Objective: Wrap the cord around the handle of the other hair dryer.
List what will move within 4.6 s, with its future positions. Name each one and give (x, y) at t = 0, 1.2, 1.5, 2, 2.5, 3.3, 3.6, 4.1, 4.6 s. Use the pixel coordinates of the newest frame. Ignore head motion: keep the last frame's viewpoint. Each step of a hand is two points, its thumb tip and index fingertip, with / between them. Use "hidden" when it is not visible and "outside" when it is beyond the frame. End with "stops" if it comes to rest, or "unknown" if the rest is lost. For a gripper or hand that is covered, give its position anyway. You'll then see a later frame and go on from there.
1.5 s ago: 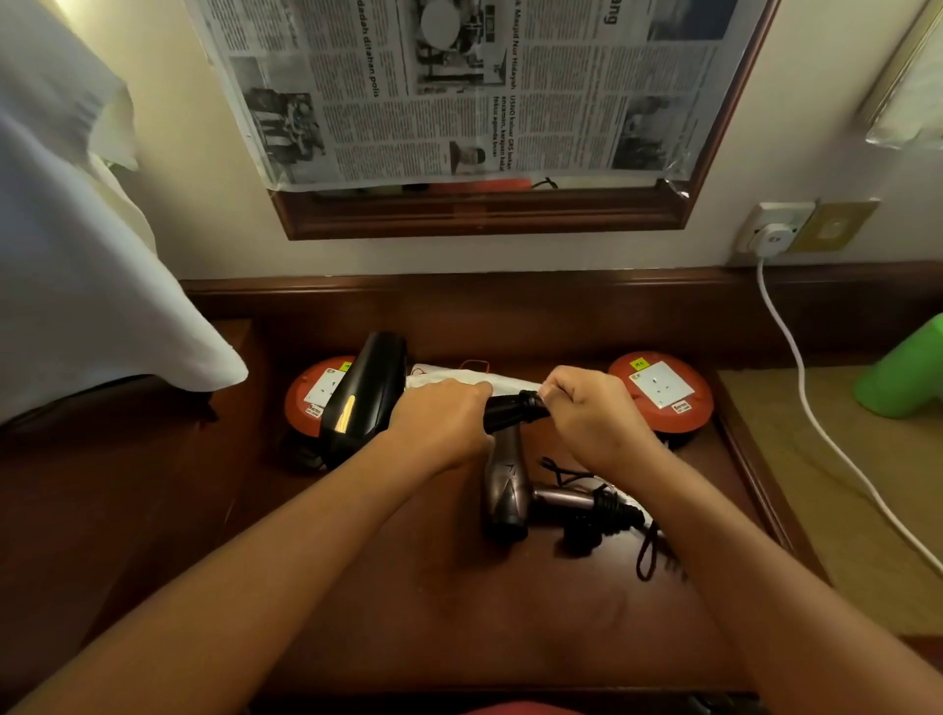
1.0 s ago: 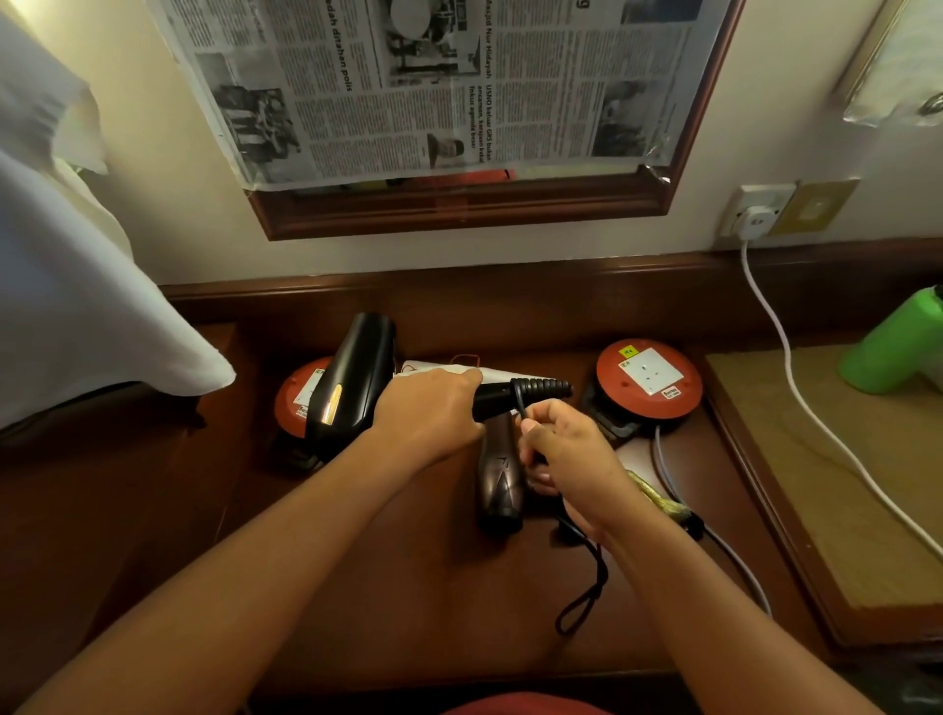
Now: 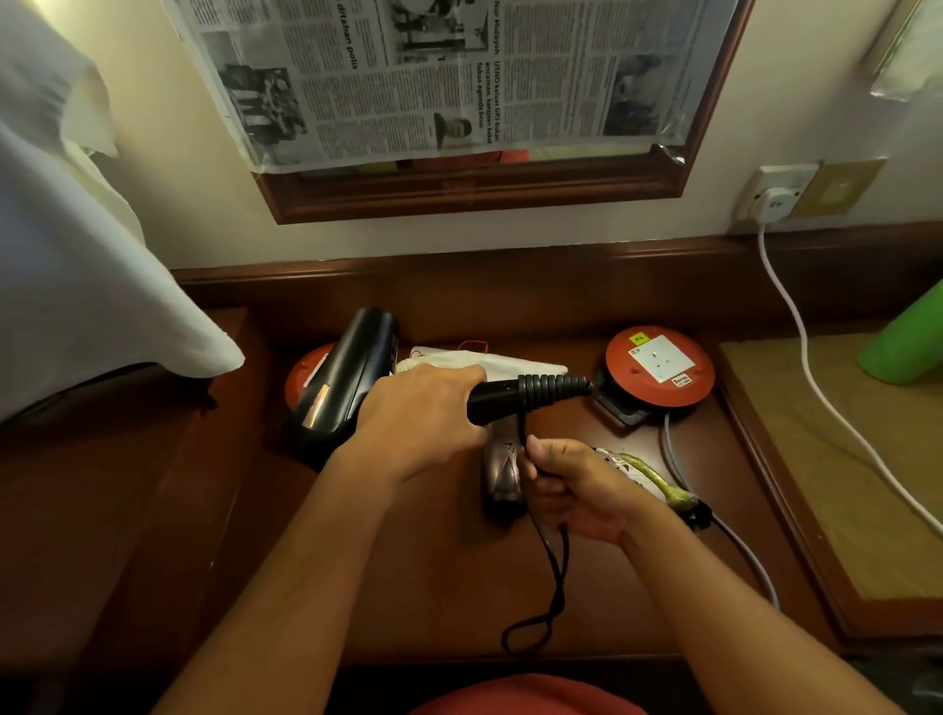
black hair dryer with cord: (362, 388) (353, 402) (338, 387) (349, 350) (365, 338) (344, 347) (342, 348) (341, 354) (358, 357)
left hand: (486, 418)/(476, 397) (469, 423)/(462, 405) (453, 403)/(446, 387) (462, 377)/(457, 352) (484, 358)/(474, 340) (478, 376)/(465, 357) (478, 390)/(463, 367) (467, 382)/(459, 362) (485, 398)/(466, 372)
right hand: (520, 439)/(530, 473) (490, 369)/(492, 377) (470, 371)/(478, 386) (496, 386)/(480, 402) (510, 389)/(498, 422) (505, 418)/(518, 451) (510, 393)/(514, 400) (479, 330)/(493, 350) (502, 405)/(508, 371)

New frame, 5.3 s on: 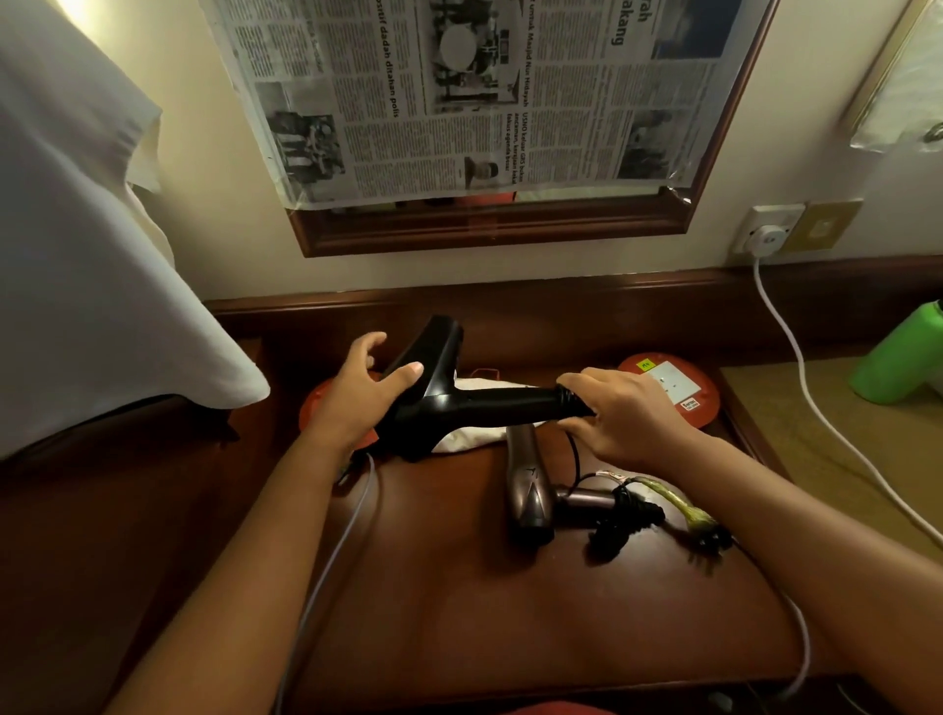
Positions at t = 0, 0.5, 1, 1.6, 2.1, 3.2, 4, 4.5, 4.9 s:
black hair dryer with cord: (445, 401) (430, 415) (428, 415) (457, 408) (473, 402) (448, 423) (459, 424) (449, 412) (448, 396)
left hand: (419, 364)/(390, 332) (417, 396)/(391, 355) (411, 395)/(382, 355) (430, 391)/(393, 353) (444, 384)/(411, 348) (421, 397)/(409, 349) (439, 388)/(411, 340) (437, 380)/(397, 330) (423, 372)/(376, 334)
right hand: (558, 427)/(559, 387) (545, 432)/(541, 389) (559, 424)/(534, 411) (571, 459)/(554, 463) (583, 448)/(577, 495) (552, 413)/(570, 424) (570, 409)/(562, 413) (579, 445)/(564, 441) (556, 419)/(557, 459)

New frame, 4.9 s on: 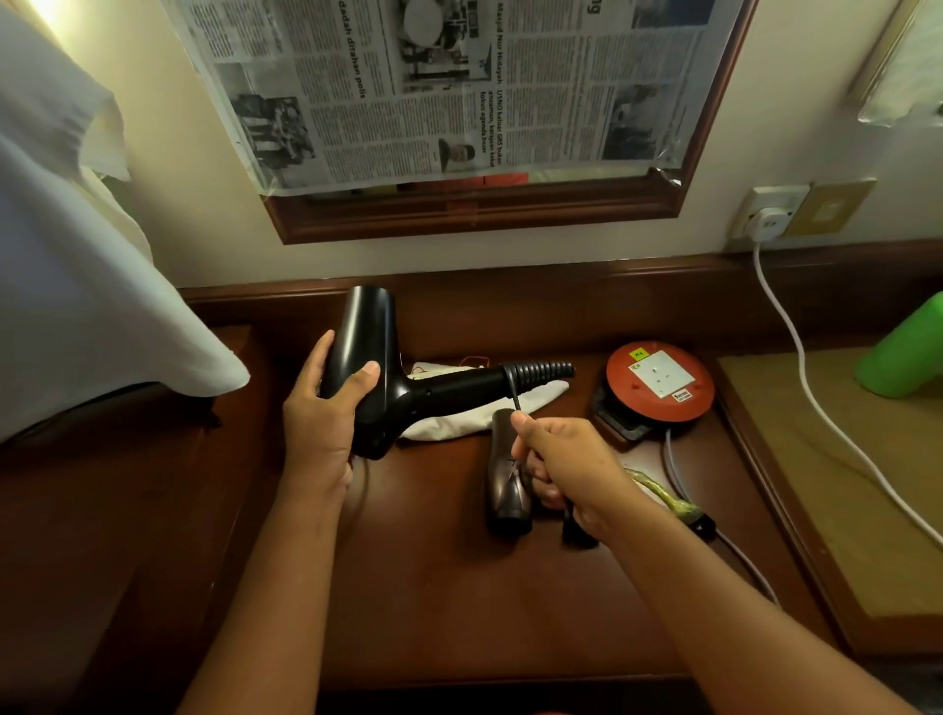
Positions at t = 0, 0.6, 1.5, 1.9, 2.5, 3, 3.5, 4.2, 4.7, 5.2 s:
black hair dryer with cord: (404, 389) (415, 387) (412, 384) (411, 393) (420, 408) (421, 399) (414, 391) (407, 384) (419, 391) (413, 399)
left hand: (379, 364)/(334, 325) (386, 362)/(344, 328) (373, 352)/(351, 321) (376, 359)/(365, 327) (390, 367)/(389, 326) (405, 366)/(375, 317) (391, 362)/(354, 321) (376, 356)/(336, 324) (380, 362)/(354, 333) (369, 368)/(351, 338)
right hand: (515, 413)/(514, 454) (522, 427)/(511, 459) (522, 440)/(519, 478) (510, 406)/(539, 453) (529, 376)/(538, 376) (525, 355)/(528, 361) (538, 368)/(524, 381) (532, 423)/(525, 452) (526, 428)/(521, 456) (528, 424)/(539, 449)

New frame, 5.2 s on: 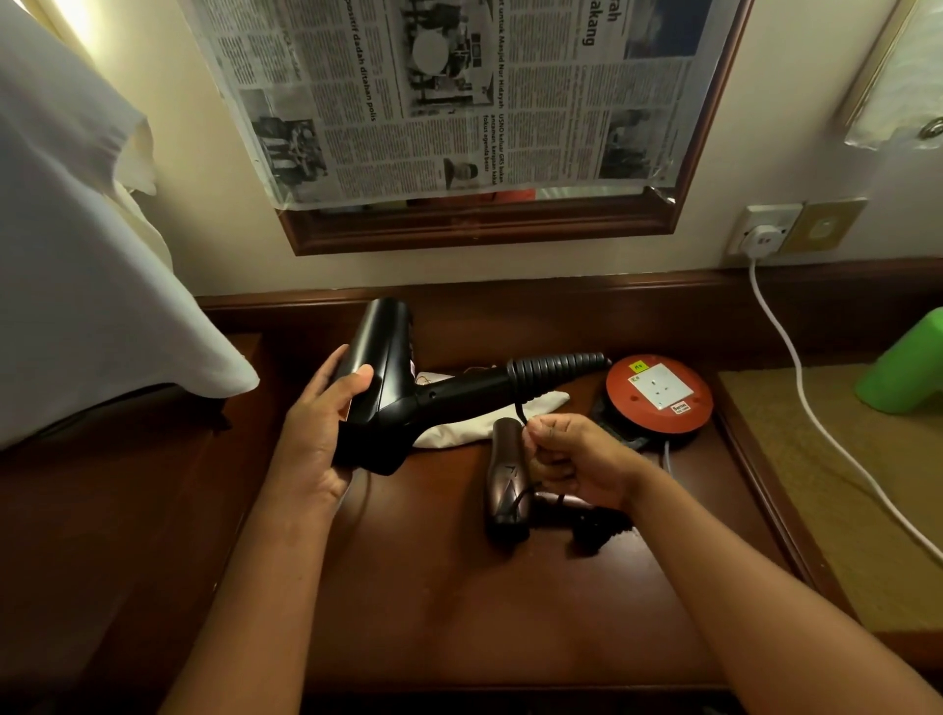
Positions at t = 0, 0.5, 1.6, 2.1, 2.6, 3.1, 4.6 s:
black hair dryer with cord: (413, 400) (410, 411) (428, 374) (439, 374) (441, 376) (436, 381) (438, 396)
left hand: (371, 369)/(355, 341) (378, 383)/(375, 341) (413, 347)/(376, 308) (418, 347)/(383, 313) (413, 349)/(384, 319) (403, 352)/(387, 322) (428, 362)/(394, 309)
right hand: (522, 426)/(532, 451) (521, 392)/(537, 404) (551, 355)/(535, 374) (541, 389)/(535, 418) (539, 418)/(533, 443) (537, 419)/(539, 444) (538, 365)/(549, 388)

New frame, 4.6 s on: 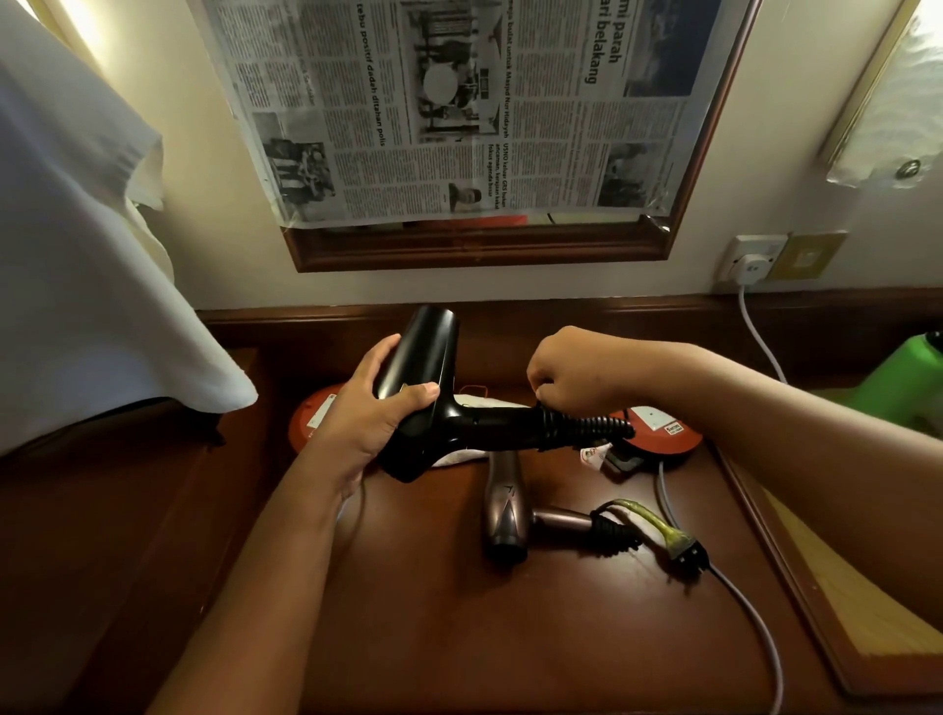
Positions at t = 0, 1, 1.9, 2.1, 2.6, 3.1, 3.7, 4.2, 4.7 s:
black hair dryer with cord: (445, 416) (464, 406) (446, 386) (444, 390) (446, 385) (444, 400) (454, 431) (472, 434) (474, 424)
left hand: (436, 382)/(402, 328) (455, 369)/(424, 320) (435, 355)/(393, 312) (432, 359)/(390, 320) (424, 351)/(387, 321) (420, 367)/(397, 336) (436, 396)/(432, 351) (457, 399)/(445, 352) (463, 387)/(431, 351)
right hand: (543, 386)/(555, 409) (571, 393)/(577, 399) (558, 385)/(558, 416) (554, 418)/(538, 430) (541, 431)/(529, 452) (538, 439)/(535, 474) (543, 437)/(559, 455) (566, 407)/(560, 414) (566, 396)/(556, 409)

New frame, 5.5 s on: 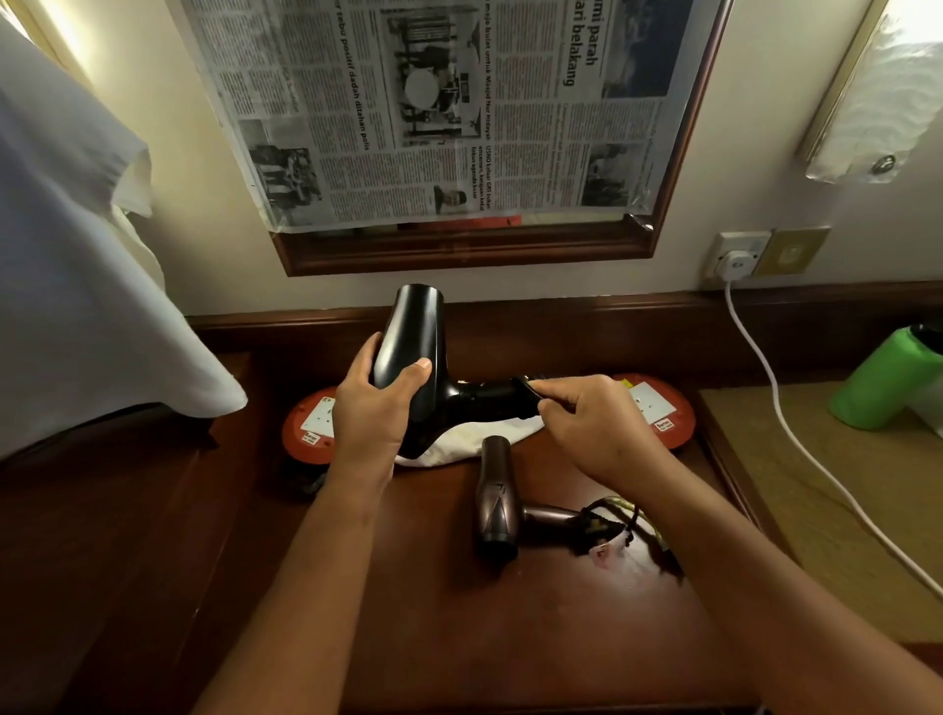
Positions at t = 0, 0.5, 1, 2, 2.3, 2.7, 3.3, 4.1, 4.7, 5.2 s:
black hair dryer with cord: (438, 392) (430, 389) (427, 389) (423, 417) (425, 428) (422, 433) (416, 426) (424, 420) (419, 407) (420, 410)
left hand: (425, 357)/(379, 328) (410, 356)/(378, 337) (403, 358)/(384, 342) (393, 376)/(399, 361) (402, 385)/(409, 360) (401, 385)/(408, 352) (407, 379)/(397, 367) (411, 373)/(372, 347) (404, 379)/(362, 361) (401, 379)/(380, 369)
right hand: (546, 397)/(524, 384) (527, 422)/(545, 458) (521, 461)/(507, 478) (523, 449)/(522, 462) (536, 411)/(542, 432) (505, 394)/(520, 386) (491, 391)/(517, 382) (520, 434)/(517, 443) (500, 428)/(512, 478) (492, 468)/(509, 517)

